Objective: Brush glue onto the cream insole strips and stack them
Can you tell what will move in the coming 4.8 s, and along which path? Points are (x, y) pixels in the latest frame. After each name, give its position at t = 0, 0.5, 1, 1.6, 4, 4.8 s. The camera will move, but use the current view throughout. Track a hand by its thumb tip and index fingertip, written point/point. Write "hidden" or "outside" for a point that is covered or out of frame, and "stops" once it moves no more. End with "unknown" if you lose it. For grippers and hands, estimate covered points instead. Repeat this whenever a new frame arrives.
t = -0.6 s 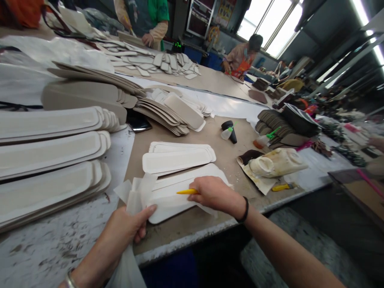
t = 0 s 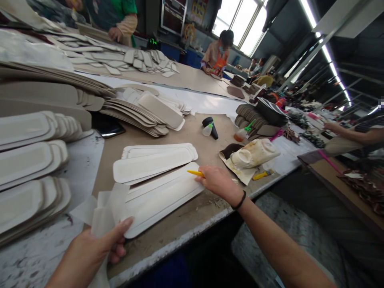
yellow-handled glue brush: (197, 174) (206, 168) (223, 170) (220, 183) (263, 167) (167, 210)
bunch of thin translucent strips: (105, 220) (106, 218) (101, 226) (80, 237) (94, 229) (86, 238)
cream insole strip: (165, 203) (165, 203) (168, 199) (160, 206) (170, 149) (170, 149)
left hand: (137, 217)/(123, 241) (135, 216)/(125, 237) (133, 216)/(121, 234) (115, 227)/(109, 235) (119, 224)/(114, 244) (115, 228)/(113, 247)
right hand: (197, 178)/(200, 177) (205, 173)/(208, 172) (210, 175)/(211, 175) (209, 182)/(209, 179) (253, 159)/(257, 164) (162, 205)/(165, 207)

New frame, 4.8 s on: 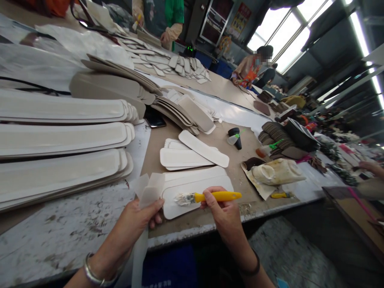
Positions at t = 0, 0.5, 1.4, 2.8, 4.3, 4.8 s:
yellow-handled glue brush: (208, 197) (248, 190) (207, 202) (176, 178) (220, 179) (216, 177)
bunch of thin translucent strips: (147, 200) (151, 197) (131, 205) (141, 194) (140, 188) (140, 190)
left hand: (168, 199)/(161, 213) (170, 201)/(162, 218) (153, 201)/(158, 212) (163, 193)/(154, 211) (166, 196)/(143, 214) (161, 196)/(142, 218)
right hand: (205, 191)/(204, 195) (245, 185)/(242, 186) (194, 196)/(192, 206) (174, 187)/(179, 189) (220, 182)/(222, 185) (216, 180)/(219, 182)

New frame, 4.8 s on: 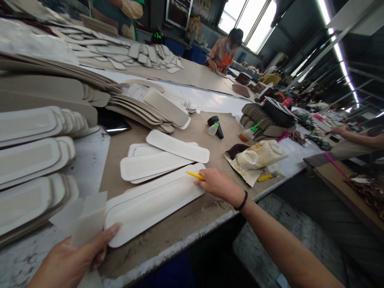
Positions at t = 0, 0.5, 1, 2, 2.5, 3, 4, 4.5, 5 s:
yellow-handled glue brush: (196, 176) (213, 174) (229, 192) (211, 169) (166, 202) (214, 182) (173, 236) (154, 247) (177, 241)
bunch of thin translucent strips: (89, 224) (92, 225) (56, 256) (82, 217) (94, 236) (98, 233) outside (100, 281) (115, 278)
cream insole strip: (157, 208) (161, 208) (169, 201) (163, 149) stops
thin translucent strip: (157, 206) (161, 207) (171, 198) hidden hidden hidden hidden hidden hidden
thin translucent strip: hidden hidden hidden hidden hidden hidden hidden (118, 258) (149, 239)
left hand: (122, 222)/(96, 259) (126, 223)/(109, 243) (103, 224)/(105, 236) (115, 213)/(104, 238) (124, 228)/(119, 247) (126, 225)/(121, 247) (116, 271)/(129, 272) (134, 281)/(145, 285) (145, 270)/(151, 272)
right hand: (196, 181)/(200, 181) (209, 177)/(210, 184) (212, 182)/(218, 186) (210, 149)/(202, 163) (155, 196)/(165, 197) (206, 177)/(208, 182) (153, 238)/(155, 254) (132, 250)/(139, 264) (150, 237)/(158, 241)

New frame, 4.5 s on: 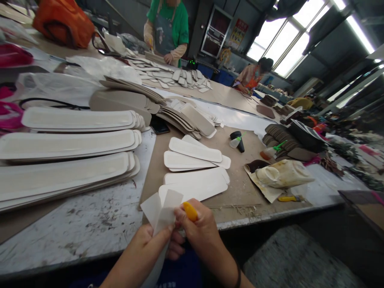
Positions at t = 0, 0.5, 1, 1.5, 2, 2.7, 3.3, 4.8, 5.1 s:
yellow-handled glue brush: (191, 212) (207, 212) (224, 195) (222, 196) (251, 189) (183, 187) (177, 190) (234, 194) (237, 195)
bunch of thin translucent strips: (161, 218) (164, 225) (155, 231) (154, 232) (125, 242) (125, 209) (143, 201) hidden (144, 202)
thin translucent strip: (169, 210) (187, 207) (196, 204) (195, 207) (236, 219) (192, 200) (190, 200) (186, 199) (190, 198)
left hand: (183, 221)/(183, 234) (185, 224)/(184, 233) (179, 232)/(176, 251) (178, 229)/(172, 244) (151, 231)/(139, 254) (133, 187)/(126, 206) (168, 200)/(162, 202) unknown
right hand: (178, 208)/(179, 221) (191, 202)/(192, 211) (211, 182)/(213, 189) (210, 182)/(213, 193) (227, 184)/(231, 191) (179, 197)/(189, 201) (176, 197)/(181, 200) (224, 197)/(230, 204) (227, 198)/(234, 207)

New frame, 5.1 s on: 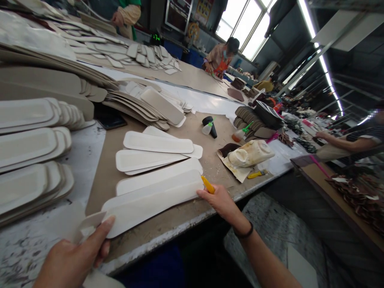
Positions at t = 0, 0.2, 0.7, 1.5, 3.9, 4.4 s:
yellow-handled glue brush: (208, 186) (206, 187) (202, 181) (210, 176) (274, 152) (255, 151)
cream insole strip: (154, 205) (154, 205) (154, 205) (155, 203) (158, 145) (158, 145)
right hand: (198, 191)/(206, 199) (202, 186)/(206, 194) (197, 183)/(200, 188) (204, 176)/(207, 184) (269, 141)/(261, 151) (246, 150)/(248, 152)

